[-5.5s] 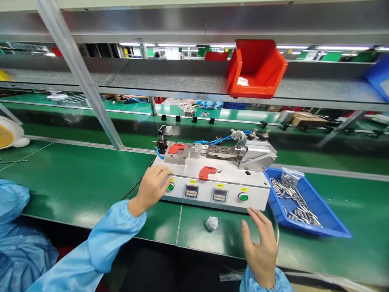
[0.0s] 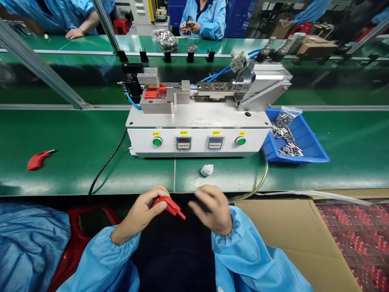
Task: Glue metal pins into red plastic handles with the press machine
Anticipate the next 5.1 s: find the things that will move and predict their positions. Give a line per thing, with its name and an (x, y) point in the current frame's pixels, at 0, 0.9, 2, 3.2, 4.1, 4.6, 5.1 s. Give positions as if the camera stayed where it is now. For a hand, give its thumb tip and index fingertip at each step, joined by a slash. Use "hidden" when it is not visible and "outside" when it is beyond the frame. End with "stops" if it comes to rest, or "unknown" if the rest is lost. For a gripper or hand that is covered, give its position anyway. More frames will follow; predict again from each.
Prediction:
red plastic handle: (168, 205) (174, 170) (176, 171) (177, 172) (177, 172) (176, 170) (172, 167)
small white glue bottle: (207, 170) (200, 167) (201, 166) (201, 167) (201, 167) (201, 167) (204, 167)
left hand: (169, 199)/(171, 203) (176, 170)/(172, 171) (178, 171)/(176, 173) (178, 172)/(177, 174) (178, 173)/(177, 174) (177, 171)/(176, 172) (172, 167)/(172, 168)
right hand: (189, 198)/(190, 186) (196, 168)/(193, 169) (199, 166)/(197, 166) (199, 166)/(197, 168) (198, 166)/(197, 168) (198, 165)/(197, 168) (202, 167)/(200, 164)

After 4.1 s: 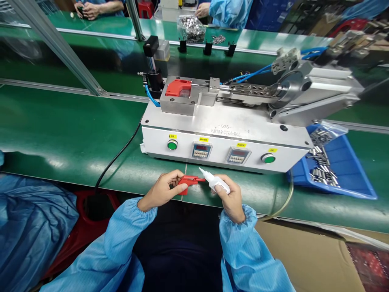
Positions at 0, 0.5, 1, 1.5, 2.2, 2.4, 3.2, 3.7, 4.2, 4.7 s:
red plastic handle: (188, 182) (187, 181) (183, 177) stops
left hand: (189, 184)/(187, 184) (188, 182)/(186, 182) (184, 178)/(182, 177) (186, 180)/(184, 178) (184, 178)/(182, 177) stops

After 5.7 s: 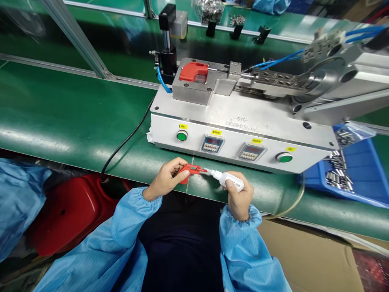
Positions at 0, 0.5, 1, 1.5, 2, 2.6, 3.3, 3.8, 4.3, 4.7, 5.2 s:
red plastic handle: (190, 170) (190, 171) (190, 171) (190, 171) (189, 172) (186, 169) (188, 177) (188, 176) (189, 177) stops
small white glue bottle: (229, 180) (234, 180) (231, 181) (231, 181) (231, 181) (222, 177) (229, 187) stops
small metal pin: hidden hidden hidden hidden hidden hidden hidden hidden hidden (352, 168) (380, 174)
right hand: (226, 177)/(223, 175) (235, 176)/(230, 174) (228, 176)/(224, 175) (227, 176)/(223, 176) (226, 177)/(223, 177) (218, 178)/(222, 171) (258, 204)/(260, 189) (330, 172)/(334, 176) unknown

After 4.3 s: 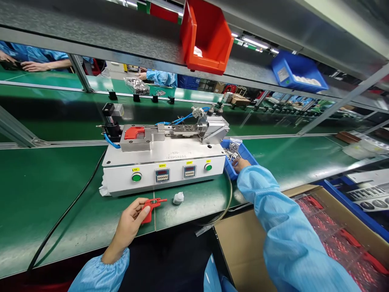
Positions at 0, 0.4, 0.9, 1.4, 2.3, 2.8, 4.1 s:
red plastic handle: (134, 132) (134, 132) (134, 132) (134, 132) (134, 132) (134, 132) (177, 145)
red plastic handle: (150, 207) (150, 208) (151, 208) (153, 202) (155, 201) (154, 207) (154, 197)
small metal pin: hidden (235, 159) (241, 158) (222, 147) hidden hidden hidden
left hand: (151, 204)/(151, 203) (151, 205)/(151, 205) (151, 205)/(150, 204) (153, 198)/(155, 200) (152, 198)/(156, 200) (153, 204)/(155, 204) (153, 196)/(153, 193)

